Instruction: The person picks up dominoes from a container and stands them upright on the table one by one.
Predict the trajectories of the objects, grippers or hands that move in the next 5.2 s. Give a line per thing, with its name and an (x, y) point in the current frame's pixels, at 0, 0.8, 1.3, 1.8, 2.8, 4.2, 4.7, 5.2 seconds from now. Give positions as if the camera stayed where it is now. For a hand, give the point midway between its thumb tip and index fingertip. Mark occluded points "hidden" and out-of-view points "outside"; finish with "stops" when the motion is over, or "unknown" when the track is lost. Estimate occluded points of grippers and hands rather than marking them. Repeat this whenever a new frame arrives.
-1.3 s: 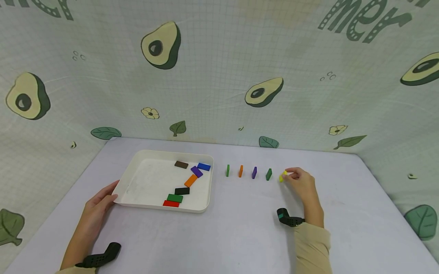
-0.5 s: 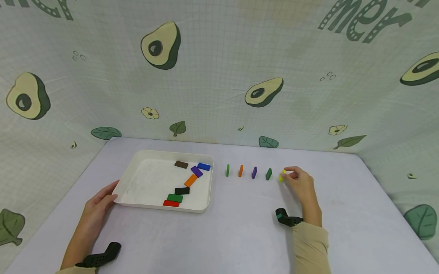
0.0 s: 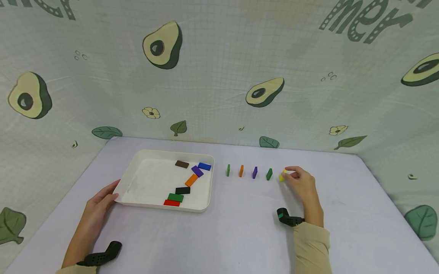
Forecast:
right hand: (288, 172) (283, 163) (250, 165) (208, 185) (186, 194) (188, 196) (189, 195) (185, 192)

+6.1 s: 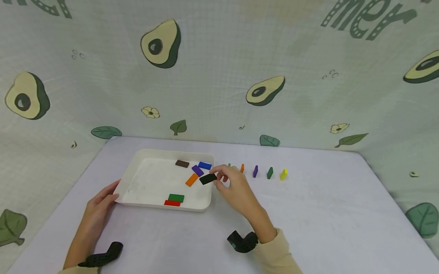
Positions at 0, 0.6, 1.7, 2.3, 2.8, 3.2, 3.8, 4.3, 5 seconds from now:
black domino: (208, 179) (239, 166) (290, 161) (303, 167) (301, 170) (300, 173) (299, 176) stops
right hand: (213, 179) (245, 168) (298, 161) (312, 165) (309, 168) (308, 172) (306, 174) stops

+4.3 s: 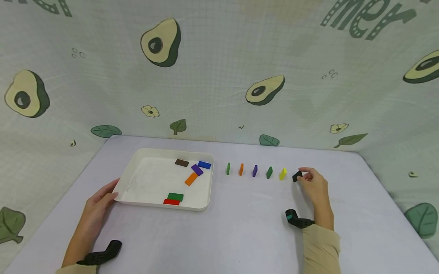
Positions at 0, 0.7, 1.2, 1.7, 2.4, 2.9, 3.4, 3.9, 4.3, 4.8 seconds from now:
right hand: (304, 175) (302, 174) (302, 174) (301, 171) (266, 170) (237, 179) (214, 189) (198, 194) (192, 194) (189, 191)

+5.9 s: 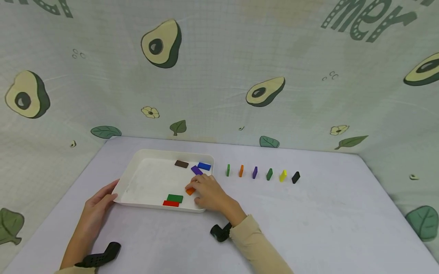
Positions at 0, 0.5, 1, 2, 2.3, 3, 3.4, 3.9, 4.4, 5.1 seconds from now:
orange domino: (191, 190) (193, 194) (194, 196) (196, 191) (198, 187) (216, 177) (230, 176) (229, 180) stops
right hand: (190, 196) (191, 198) (189, 201) (191, 196) (195, 192) (217, 176) (232, 175) (231, 180) stops

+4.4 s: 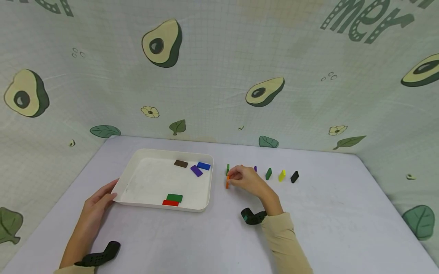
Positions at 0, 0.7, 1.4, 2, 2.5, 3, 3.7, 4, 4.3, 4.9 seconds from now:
right hand: (230, 182) (230, 183) (230, 183) (230, 183) (229, 181) (227, 179) (211, 187) (201, 192) (193, 199) (183, 202)

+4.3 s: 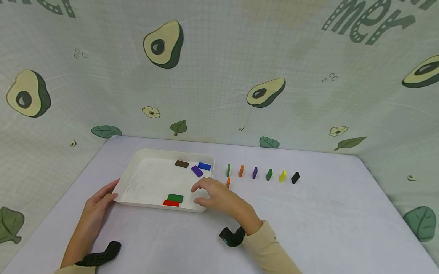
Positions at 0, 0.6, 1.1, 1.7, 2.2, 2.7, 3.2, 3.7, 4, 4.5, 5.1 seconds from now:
green domino: (176, 198) (176, 198) (176, 198) (175, 197) (179, 196) (186, 199) stops
right hand: (193, 199) (184, 203) (185, 202) (187, 206) (188, 206) (187, 203) (185, 203) (189, 202) stops

